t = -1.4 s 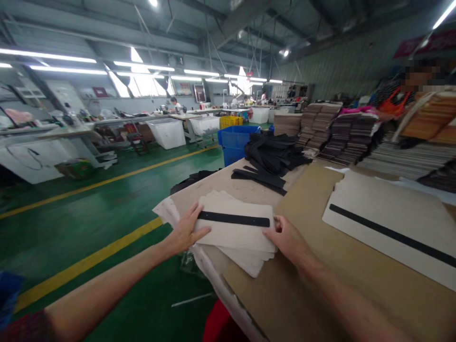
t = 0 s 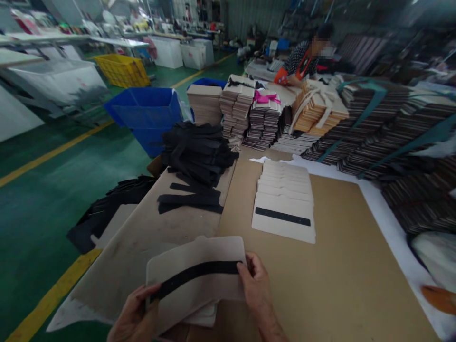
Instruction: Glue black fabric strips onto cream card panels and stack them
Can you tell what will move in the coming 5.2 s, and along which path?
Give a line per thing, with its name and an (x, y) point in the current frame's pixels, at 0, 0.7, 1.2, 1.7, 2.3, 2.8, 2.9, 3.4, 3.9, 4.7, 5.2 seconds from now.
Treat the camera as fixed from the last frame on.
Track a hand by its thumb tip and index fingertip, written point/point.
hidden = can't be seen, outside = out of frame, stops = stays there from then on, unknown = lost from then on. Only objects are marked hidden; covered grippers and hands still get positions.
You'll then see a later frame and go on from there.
cream card panel with black strip: (198, 277) (282, 230) (284, 233) (284, 232) (285, 229) (282, 229) (284, 228) (288, 231) stops
cream card panel with black strip: hidden (211, 244) (211, 244) (211, 244) (211, 244) (211, 244) (211, 244) (211, 244) (171, 289) (176, 285) (252, 241)
left hand: (155, 295)/(157, 284) (255, 223)/(257, 212) (256, 227)/(257, 214) (256, 228)/(258, 217) (258, 226)/(259, 217) (255, 225)/(257, 216) (255, 225)/(258, 216) (170, 250)/(171, 238) (145, 312)/(128, 297) unknown
right hand: (240, 262)/(240, 257) (313, 226)/(314, 226) (312, 234)/(314, 232) (314, 233)/(315, 232) (316, 228)/(316, 229) (312, 229)/(312, 228) (312, 229)/(312, 227) (250, 265)/(246, 259) (214, 291)/(215, 279) (209, 275)/(205, 273) (280, 250)/(278, 250)

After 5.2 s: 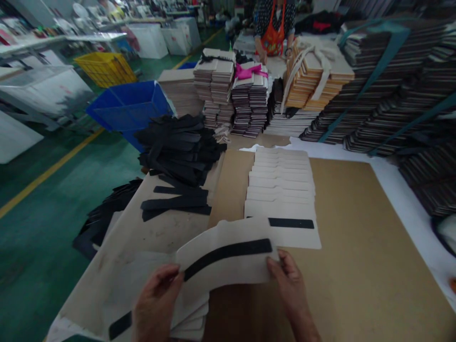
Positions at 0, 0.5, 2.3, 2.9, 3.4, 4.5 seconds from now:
cream card panel with black strip: (227, 258) (286, 235) (288, 237) hidden hidden hidden
cream card panel with black strip: (128, 304) (128, 304) (216, 283) (286, 247) (285, 256) (285, 256)
cream card panel with black strip: hidden hidden (138, 312) (138, 312) (138, 312) (222, 299)
left hand: (193, 266)/(188, 262) (246, 226)/(247, 220) (196, 279)/(194, 271) (251, 241)/(250, 237) (159, 279)/(157, 264) (184, 303)/(181, 284)
right hand: (269, 259)/(269, 256) (317, 242)/(321, 241) (270, 267)/(268, 262) (322, 250)/(322, 248) (237, 286)/(236, 275) (265, 276)/(268, 264)

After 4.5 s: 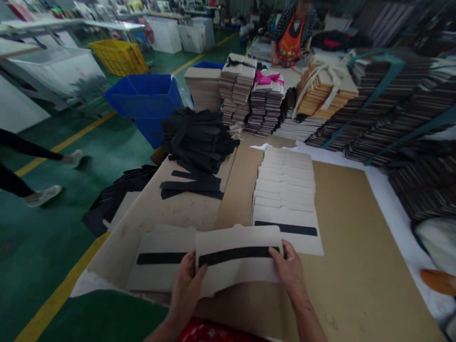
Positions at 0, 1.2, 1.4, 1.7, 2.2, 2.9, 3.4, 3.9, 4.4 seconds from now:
cream card panel with black strip: (239, 257) (290, 244) (290, 244) (290, 244) (290, 244) hidden hidden hidden hidden
cream card panel with black strip: (165, 260) (165, 260) (161, 269) (154, 271) (239, 259) (289, 249) (291, 254) stops
cream card panel with black strip: hidden hidden hidden hidden (186, 261) (186, 261) (186, 261) (172, 272) (225, 263)
left hand: (203, 262)/(198, 250) (164, 265)/(148, 253) (156, 268)/(139, 259) (146, 270)/(136, 262) (196, 265)/(191, 261) (253, 244)/(255, 240) (171, 269)/(159, 256) (150, 277)/(139, 265) (185, 268)/(179, 263)
right hand: (272, 247)/(273, 240) (223, 263)/(222, 252) (213, 262)/(216, 250) (202, 259)/(205, 258) (267, 253)/(265, 247) (316, 245)/(319, 240) (231, 267)/(230, 253) (209, 265)/(215, 260) (261, 259)/(260, 251)

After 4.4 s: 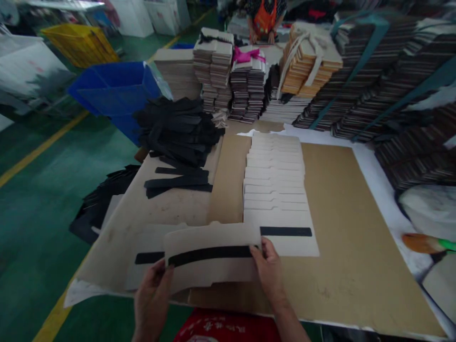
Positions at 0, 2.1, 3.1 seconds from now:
cream card panel with black strip: (213, 256) (279, 251) hidden
cream card panel with black strip: (150, 258) (190, 276) (286, 261)
left hand: (175, 266)/(170, 261) (150, 278)/(143, 269) (242, 259)/(240, 250)
right hand: (253, 246)/(252, 238) (234, 262)/(234, 255) (312, 252)/(316, 243)

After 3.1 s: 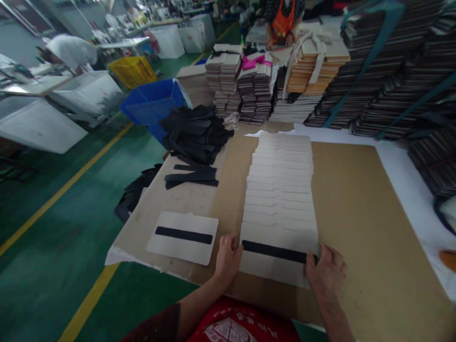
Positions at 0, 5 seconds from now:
glue bottle with green nozzle: (449, 260) (337, 310)
left hand: (238, 247)/(237, 239) (274, 269)/(275, 248)
right hand: (310, 252)/(318, 245) (358, 313)/(337, 288)

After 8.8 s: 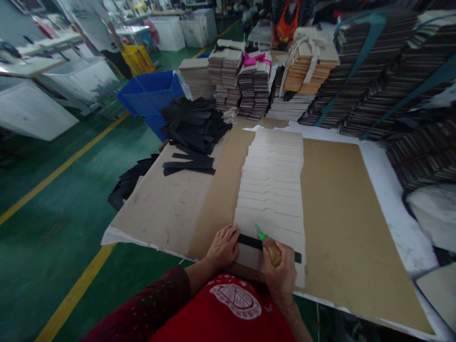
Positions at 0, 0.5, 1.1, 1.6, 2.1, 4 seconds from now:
glue bottle with green nozzle: (271, 250) (289, 258) (290, 260) (290, 259) (315, 269) (318, 248)
right hand: (267, 249)/(275, 243) (282, 257)/(293, 252) (285, 259)/(295, 254) (285, 259)/(294, 254) (308, 266)/(320, 264) (311, 244)/(323, 244)

